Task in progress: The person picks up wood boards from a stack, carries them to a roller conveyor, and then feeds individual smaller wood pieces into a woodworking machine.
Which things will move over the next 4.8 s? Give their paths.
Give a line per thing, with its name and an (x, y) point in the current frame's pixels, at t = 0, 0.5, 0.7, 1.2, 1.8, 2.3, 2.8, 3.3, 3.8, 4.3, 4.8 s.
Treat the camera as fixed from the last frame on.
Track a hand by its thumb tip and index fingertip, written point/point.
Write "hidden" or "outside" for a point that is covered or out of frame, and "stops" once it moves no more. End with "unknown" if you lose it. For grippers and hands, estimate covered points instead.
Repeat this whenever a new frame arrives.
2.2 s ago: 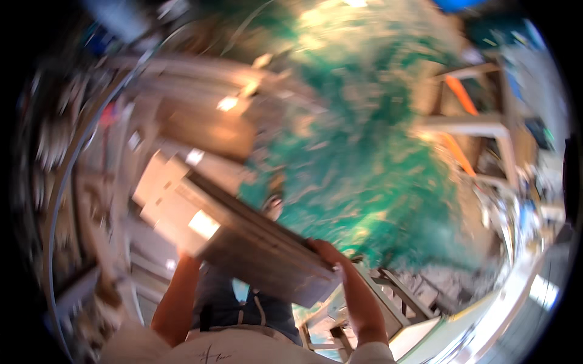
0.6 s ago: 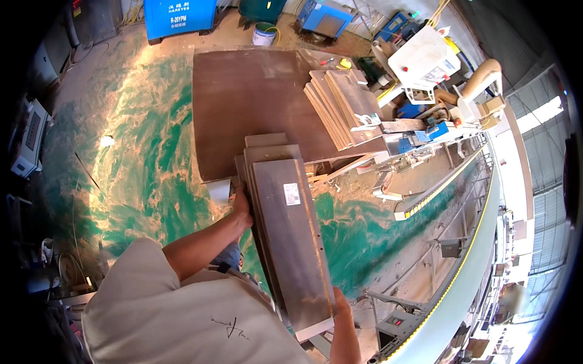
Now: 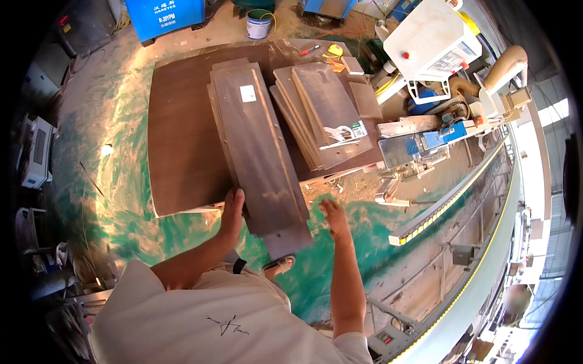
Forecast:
stack of long brown boards: (255, 155) (271, 135) stops
small brown board with printed end: (328, 105) (328, 105) (337, 112) (405, 172) (432, 163) (417, 168) (419, 160) (437, 156) (450, 156) (464, 155) (464, 155)
left hand: (240, 192)/(238, 188) (262, 167)/(251, 162) (255, 180)/(228, 178) (380, 171)/(373, 171) (421, 173)/(404, 166) (400, 175)/(394, 171) (394, 163)/(391, 168) (411, 158)/(404, 161) (424, 153)/(418, 157) (430, 155)/(427, 162) (327, 138)/(314, 133)
right hand: (325, 198)/(320, 198) (347, 118)/(350, 126) (349, 132)/(346, 137) (410, 193)/(404, 191) (427, 189)/(426, 184) (413, 169)/(408, 173) (416, 158)/(408, 164) (427, 153)/(420, 160) (438, 149)/(433, 157) (456, 159)/(453, 159) (432, 202)/(430, 198)

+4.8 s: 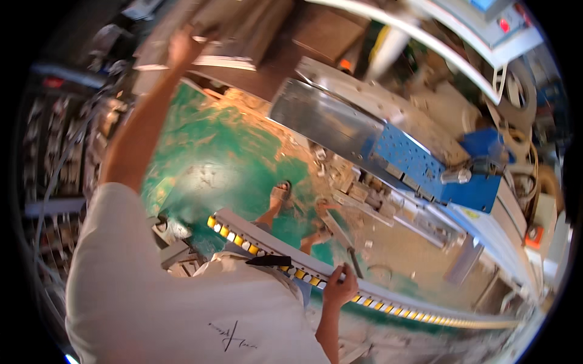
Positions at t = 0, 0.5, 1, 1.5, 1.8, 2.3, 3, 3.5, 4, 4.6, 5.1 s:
small brown grooved board: (214, 20) (220, 25) (227, 73) (346, 169) (359, 172) (424, 220) (454, 260) (449, 309) stops
small brown grooved board: hidden hidden (231, 8) (231, 8) (231, 8) (231, 8) (231, 8) (231, 8) (218, 15) (284, 146) (364, 176)
left hand: (209, 35)/(192, 24) (223, 21)/(208, 3) (237, 121)/(217, 83) (331, 154)/(332, 165) (341, 153)/(334, 157) (378, 172)/(370, 175) (428, 195)/(418, 200) (244, 73)/(234, 63) (236, 50)/(217, 24) (262, 133)/(271, 136) (340, 151)/(338, 159)
right hand: (341, 266)/(347, 261) (350, 272)/(352, 271) (274, 131)/(271, 127) (376, 184)/(370, 187) (385, 180)/(373, 182) (416, 200)/(402, 207) (460, 231)/(458, 230) (363, 260)/(371, 250) (269, 170)/(274, 166) (319, 161)/(318, 170) (384, 183)/(375, 188)

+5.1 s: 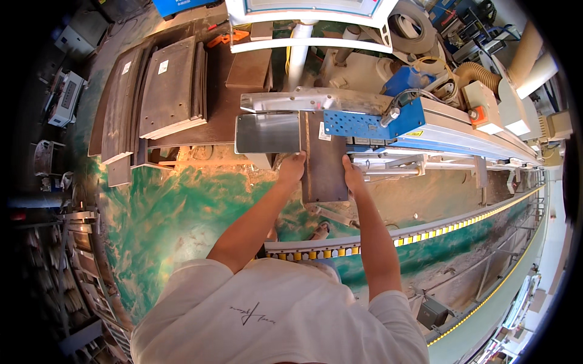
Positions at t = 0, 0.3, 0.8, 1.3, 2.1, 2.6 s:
small brown grooved board: (324, 157) (336, 161) (372, 165) (402, 158) hidden hidden
wide brown board with drilled holes: (168, 88) (168, 88) (168, 88) (168, 88) (163, 96) (208, 152)
left hand: (297, 150)/(298, 157) (313, 150)/(310, 157) (351, 151)/(347, 157) (378, 145)/(374, 155) (187, 119)/(197, 127) (229, 221)/(233, 230)
right hand: (342, 152)/(337, 161) (356, 155)/(350, 166) (391, 155)/(383, 166) (423, 159)/(422, 156) (280, 188)/(280, 184) (238, 137)/(243, 146)

